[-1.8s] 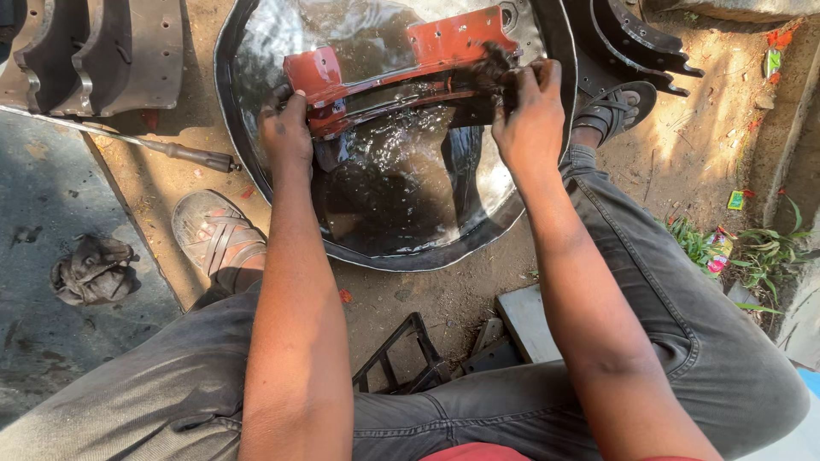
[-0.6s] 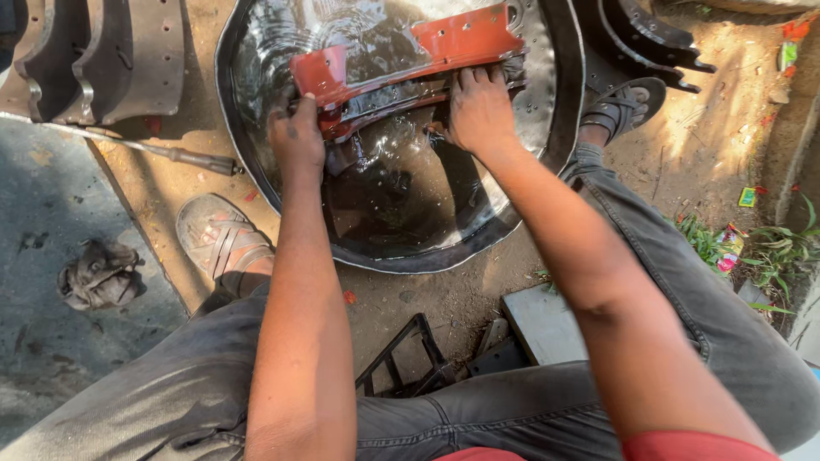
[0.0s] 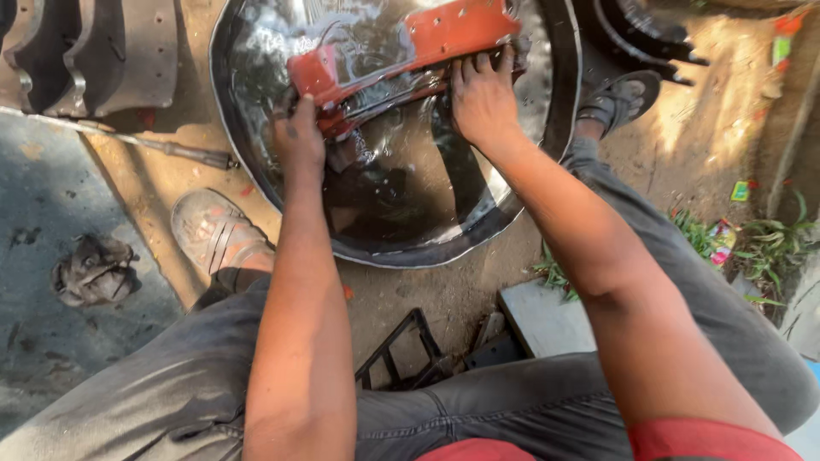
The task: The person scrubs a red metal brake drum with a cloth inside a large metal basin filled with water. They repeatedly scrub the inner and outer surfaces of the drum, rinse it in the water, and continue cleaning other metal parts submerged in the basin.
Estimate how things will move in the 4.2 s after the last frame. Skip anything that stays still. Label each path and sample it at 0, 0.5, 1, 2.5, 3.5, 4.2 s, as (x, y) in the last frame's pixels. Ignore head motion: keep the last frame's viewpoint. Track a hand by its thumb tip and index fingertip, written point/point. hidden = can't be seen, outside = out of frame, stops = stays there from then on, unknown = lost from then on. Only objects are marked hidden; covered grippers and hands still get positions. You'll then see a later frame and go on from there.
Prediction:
dark wet scrubbing cloth: (477, 64) (533, 106) (400, 209) (398, 200) (445, 116) (455, 107)
left hand: (309, 104)/(320, 99) (303, 98)/(299, 85) (292, 84)/(287, 64) (295, 81)/(289, 69) (296, 81)/(288, 69) (290, 83)/(281, 72)
right hand: (457, 89)/(461, 56) (528, 108)/(534, 102) (426, 221)/(423, 219) (413, 208)/(410, 189) (435, 138)/(459, 91) (462, 104)/(466, 99)

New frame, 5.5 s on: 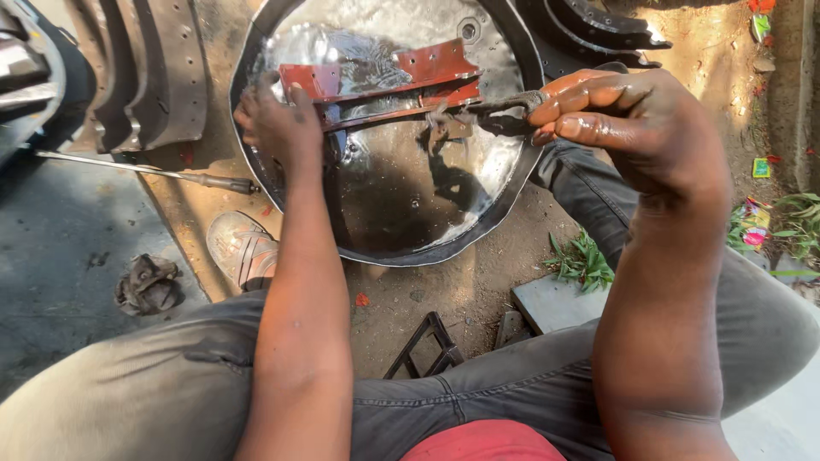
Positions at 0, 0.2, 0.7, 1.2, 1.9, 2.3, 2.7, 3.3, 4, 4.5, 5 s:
red metal brake shoe: (382, 92) (375, 101) (375, 101) (375, 101) (375, 101) (377, 83) (378, 83) (374, 81) (365, 90) stops
dark wet scrubbing cloth: (487, 115) (485, 152) (393, 172) (408, 203) (430, 104) (421, 93) (425, 91) (415, 95) (389, 108) (384, 101) (389, 106)
left hand: (293, 86)/(275, 79) (376, 122)/(375, 126) (355, 160)/(367, 163) (369, 193)/(361, 190) (404, 128)/(402, 130) (407, 104)/(408, 94) (415, 103)/(419, 88) (414, 104)/(413, 85) (379, 128)/(375, 105) (376, 119)/(379, 104) (385, 110)/(373, 109)
right hand: (566, 130)/(548, 114) (556, 156)/(537, 140) (424, 163)/(430, 156) (449, 189)/(463, 169) (456, 93)/(466, 78) (420, 117)/(428, 97) (437, 114)/(459, 81) (402, 122)/(441, 91) (396, 108)/(411, 99) (392, 104)/(408, 95) (378, 150)/(380, 128)

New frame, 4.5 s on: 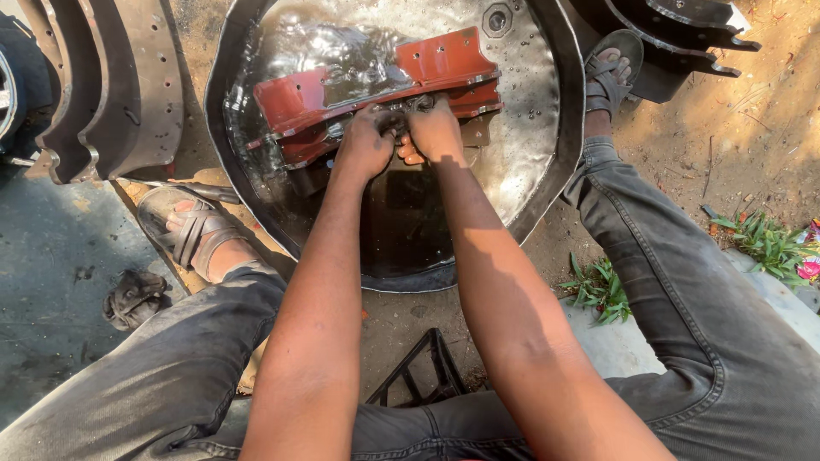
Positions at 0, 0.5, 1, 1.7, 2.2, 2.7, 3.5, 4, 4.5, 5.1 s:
red metal brake shoe: (377, 100) (373, 106) (371, 100) (371, 97) (383, 97) (386, 99) (402, 91) (397, 92) (398, 93) (399, 123)
dark wet scrubbing cloth: (402, 113) (405, 122) (401, 115) (381, 120) (407, 109) (395, 114) (425, 106) (429, 107) (430, 103) (393, 164)
left hand: (392, 134)/(396, 117) (401, 126)/(390, 123) (385, 121)/(375, 104) (430, 120)/(417, 100) (398, 125)/(390, 117) (393, 126)/(369, 121) (422, 117)/(427, 115) (428, 114)/(432, 116) (431, 106)/(435, 104) (404, 202)/(405, 209)
right hand: (411, 117)/(430, 104) (392, 170)/(394, 148) (509, 152)/(513, 142) (498, 97)/(473, 98) (502, 95)/(472, 96) (504, 94)/(478, 93) (509, 93)/(475, 92) (507, 97)/(475, 90) (508, 95)/(476, 89) (465, 139)/(465, 150)

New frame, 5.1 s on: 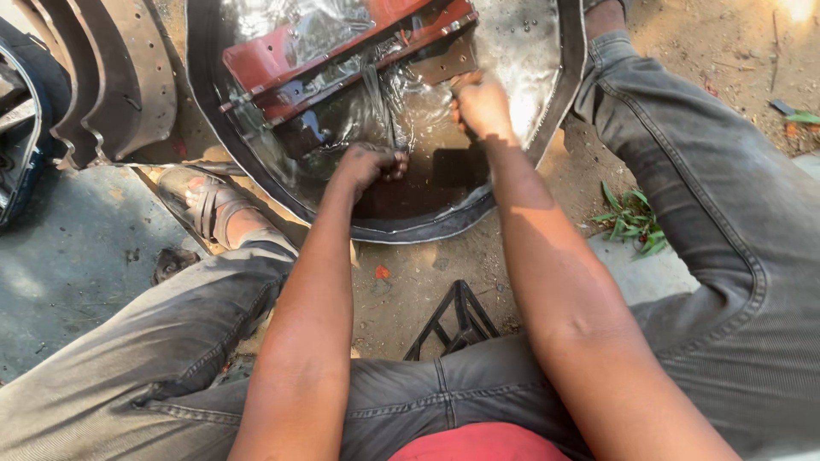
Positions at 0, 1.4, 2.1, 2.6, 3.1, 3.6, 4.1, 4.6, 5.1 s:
red metal brake shoe: (348, 54) (348, 54) (348, 54) (308, 49) (329, 50) (344, 53) (342, 39) (326, 48) (328, 54)
dark wet scrubbing cloth: (382, 118) (414, 147) (370, 188) (376, 61) (322, 88) (311, 111) (297, 96) outside (443, 132)
left hand: (400, 155)/(403, 163) (406, 175)/(402, 160) (343, 158)/(351, 159) (327, 134)/(348, 132) (341, 138)/(357, 137) (356, 135)/(368, 143) (354, 135)/(365, 131) (350, 128)/(364, 140) (344, 130)/(365, 136)
right hand: (453, 77)/(457, 90) (455, 118)/(461, 120) (392, 173)/(374, 144) (378, 80)/(370, 61) (339, 118)/(314, 91) (321, 129)/(313, 107) (317, 121)/(301, 106) (435, 28)/(442, 26) (436, 141)/(450, 103)

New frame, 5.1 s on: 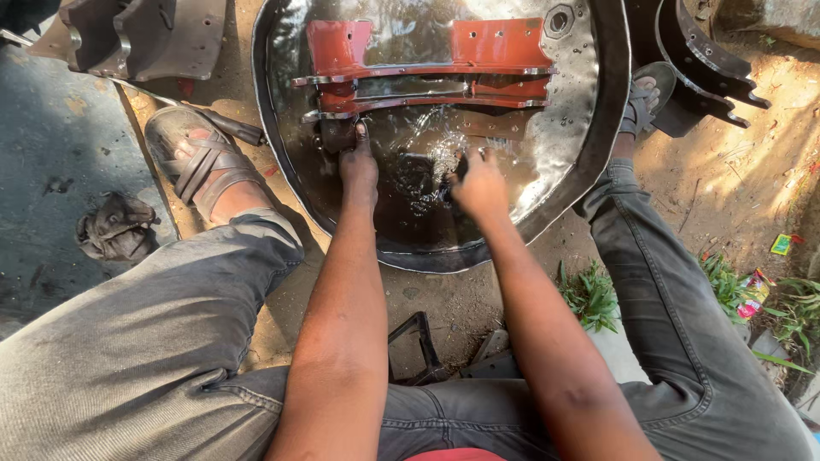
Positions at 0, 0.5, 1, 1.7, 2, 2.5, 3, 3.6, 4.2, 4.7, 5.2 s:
dark wet scrubbing cloth: (459, 172) (460, 99) (424, 84) (374, 71) (370, 71) (473, 78) (472, 88) (445, 182) (435, 140) (399, 143) (302, 109)
left hand: (361, 127)/(371, 137) (364, 124)/(371, 132) (367, 120)/(378, 133) (367, 121)/(376, 126) (371, 126)/(376, 129) (367, 125)/(371, 128) (369, 129)/(375, 140) (378, 133)/(370, 129) (370, 133)/(367, 130) (359, 126)/(359, 126) (351, 137)/(353, 123)
right hand: (450, 177)/(474, 150) (478, 125)/(474, 101) (434, 56)/(433, 64) (390, 81)/(388, 84) (388, 89)/(387, 88) (520, 70)/(512, 80) (496, 70)/(497, 79) (465, 184)/(464, 157) (435, 154)/(447, 124) (395, 159)/(399, 137) (313, 126)/(311, 102)

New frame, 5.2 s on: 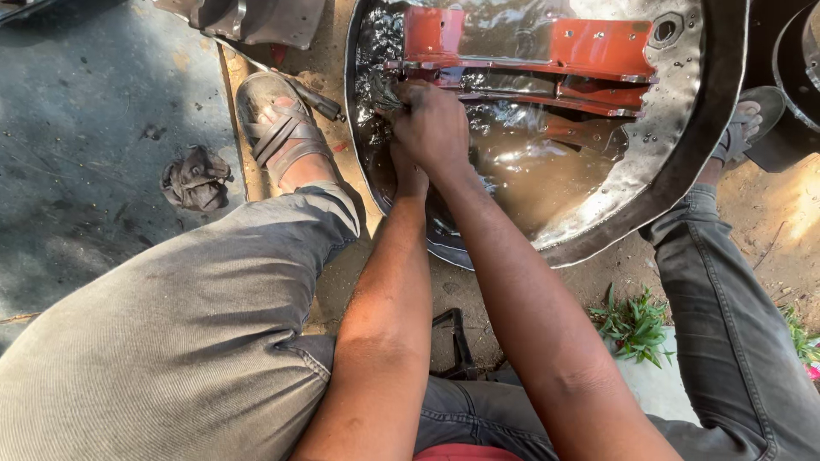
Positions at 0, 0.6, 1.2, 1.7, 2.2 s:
red metal brake shoe: (523, 67) (517, 71) (514, 68) (515, 65) (506, 75)
dark wet scrubbing cloth: (388, 96) (398, 91) (403, 89) (439, 90) (525, 100)
left hand: (418, 131)/(422, 118) (406, 117)/(419, 109) (410, 122)/(418, 117) (423, 117)/(425, 115) (424, 120)/(415, 112)
right hand: (396, 114)/(398, 90) (397, 105)/(414, 72) (413, 94)/(413, 77) (454, 108)/(450, 83) (541, 122)/(543, 118)

